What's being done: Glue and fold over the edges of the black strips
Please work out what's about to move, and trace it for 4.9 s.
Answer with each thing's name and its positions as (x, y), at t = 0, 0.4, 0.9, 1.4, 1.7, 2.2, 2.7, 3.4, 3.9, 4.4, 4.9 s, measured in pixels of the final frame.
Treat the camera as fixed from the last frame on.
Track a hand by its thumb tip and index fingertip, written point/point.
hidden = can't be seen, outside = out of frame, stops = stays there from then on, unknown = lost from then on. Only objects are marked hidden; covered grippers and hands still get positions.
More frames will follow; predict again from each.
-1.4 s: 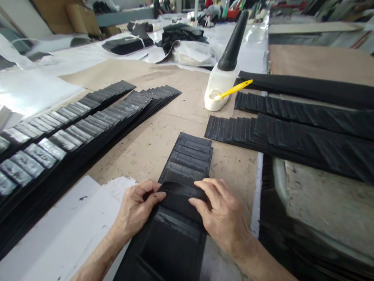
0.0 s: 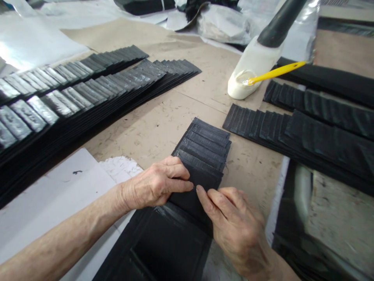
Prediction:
black strip: (188, 203) (191, 204) (196, 205) (195, 205) (183, 199) (177, 194) (169, 192) (169, 194) (169, 193) (181, 197) (184, 207)
left hand: (177, 182)/(196, 190) (178, 183)/(197, 190) (176, 183)/(197, 190) (181, 185)/(197, 190) (173, 178)/(190, 184) (165, 179)/(181, 181) (152, 180)/(165, 181) (148, 193)/(165, 188) (146, 195)/(162, 190) (158, 192)/(177, 177) (156, 199)/(178, 183)
right hand: (210, 202)/(197, 188) (215, 210)/(204, 198) (241, 212)/(225, 202) (237, 210)/(222, 204) (202, 196)/(192, 186) (199, 197)/(185, 180) (188, 190)/(175, 176) (184, 189)/(166, 168) (183, 186)/(163, 169) (204, 203)/(187, 185) (223, 185)/(217, 171)

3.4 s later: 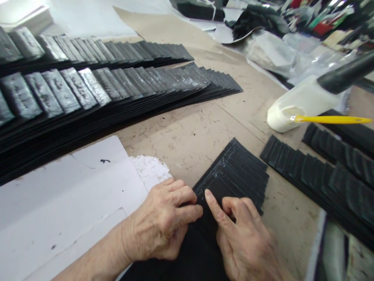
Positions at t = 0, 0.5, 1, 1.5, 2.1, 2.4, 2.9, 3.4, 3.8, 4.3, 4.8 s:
black strip: (206, 222) (207, 221) (219, 230) (218, 241) stops
black strip: (225, 193) (225, 193) (225, 193) (224, 203) (219, 214) (221, 214) (220, 215) (228, 219) (221, 214) (213, 203) (213, 204)
left hand: (186, 215)/(206, 215) (184, 218)/(204, 218) (197, 217)/(222, 206) (195, 225)/(223, 215) (238, 195)/(242, 197) (229, 187)/(243, 202) (226, 192)/(241, 201) (236, 200)/(245, 204) (227, 193)/(240, 201) (219, 187)/(228, 189) (201, 193)/(220, 195)
right hand: (224, 221)/(209, 191) (224, 218)/(203, 190) (251, 248)/(228, 217) (276, 234)/(270, 215) (250, 212)/(249, 206) (259, 219)/(249, 208) (257, 228)/(250, 212) (297, 253)/(278, 246) (262, 223)/(243, 205) (255, 218)/(235, 193) (237, 207)/(222, 184)

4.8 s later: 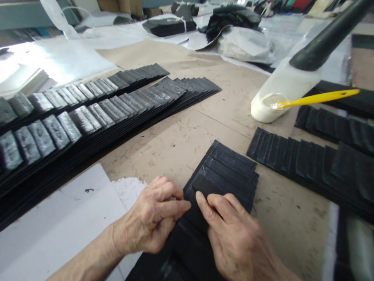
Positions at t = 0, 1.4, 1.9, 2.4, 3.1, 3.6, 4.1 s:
black strip: (196, 216) (212, 227) stops
black strip: (216, 185) (214, 193) (220, 201) (219, 203) (226, 204) (214, 197) (212, 193)
left hand: (174, 208)/(194, 207) (199, 197)/(204, 188) (222, 183)/(227, 187) (216, 184)/(229, 189) (220, 191)/(231, 188) (203, 178)/(223, 186) (183, 175)/(197, 179)
right hand: (212, 218)/(196, 195) (230, 195)/(232, 187) (238, 197)/(233, 191) (245, 203)/(232, 193) (268, 227)/(273, 238) (236, 203)/(223, 190) (235, 204)/(218, 181)

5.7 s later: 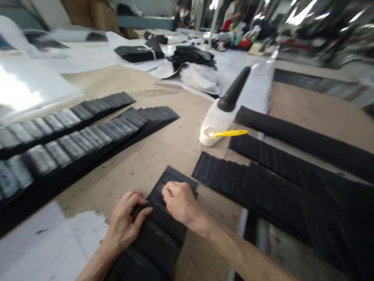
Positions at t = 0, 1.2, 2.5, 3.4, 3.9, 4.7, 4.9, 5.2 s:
black strip: (165, 219) (162, 220) (159, 220) (159, 221) (158, 221) (164, 223) (162, 227) (162, 227)
black strip: (161, 195) (161, 195) (161, 195) (161, 195) (161, 195) (161, 195) (168, 201) (173, 204)
left hand: (148, 205)/(144, 203) (143, 207)/(139, 207) (143, 207)/(150, 202) (143, 207)/(146, 205) (142, 208)/(146, 197) (141, 210)/(153, 201) (141, 210)/(153, 203) (170, 199)/(174, 189)
right hand: (165, 188)/(168, 180) (158, 193)/(159, 199) (159, 210)/(151, 200) (162, 209)/(150, 197) (163, 210)/(149, 198) (205, 237)/(191, 223) (183, 208)/(181, 198) (182, 206)/(180, 203)

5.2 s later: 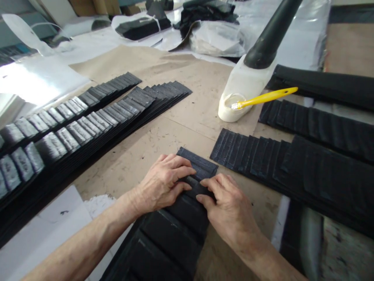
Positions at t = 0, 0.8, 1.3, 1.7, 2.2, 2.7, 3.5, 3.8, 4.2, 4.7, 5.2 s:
black strip: (194, 190) (195, 195) (197, 195) (198, 195) (192, 194) (187, 190) (188, 196) (188, 197) (192, 195) (199, 221) (195, 225)
left hand: (190, 185)/(194, 173) (182, 186)/(196, 189) (180, 186)/(195, 187) (182, 193)/(194, 188) (178, 185)/(193, 187) (169, 182)/(183, 179) (158, 198)/(175, 187) (159, 198)/(174, 189) (163, 194)/(179, 182) (206, 204)/(214, 198) (214, 204)/(215, 202)
right hand: (204, 192)/(202, 189) (210, 202)/(201, 192) (215, 209)/(206, 196) (225, 211)/(215, 204) (200, 196)/(190, 187) (201, 198)/(184, 181) (198, 194)/(175, 172) (198, 195)/(175, 173) (221, 188)/(208, 183) (217, 206)/(214, 203) (215, 210)/(210, 213)

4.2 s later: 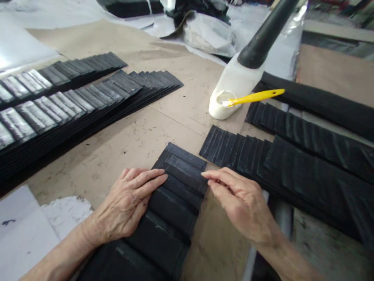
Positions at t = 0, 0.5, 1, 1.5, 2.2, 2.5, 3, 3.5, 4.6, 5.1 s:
black strip: (178, 193) (194, 222) (191, 223) (187, 225) (188, 223) (189, 223) (186, 219) (186, 217) (193, 223) (191, 224)
left hand: (148, 193)/(167, 180) (195, 202)/(203, 195) (203, 202)/(203, 200) (199, 198)/(193, 205) (200, 198)/(194, 204) (199, 195)/(199, 198) (188, 193)/(194, 190) (201, 191)/(197, 197) (200, 200)/(201, 207) (192, 196)/(202, 195)
right hand: (210, 185)/(197, 180) (205, 203)/(201, 200) (203, 207)/(197, 211) (198, 224)/(193, 210) (201, 225)/(191, 209) (200, 226)/(193, 209) (200, 224)/(194, 207) (209, 207)/(201, 209) (214, 211)/(203, 218) (219, 210)/(210, 207)

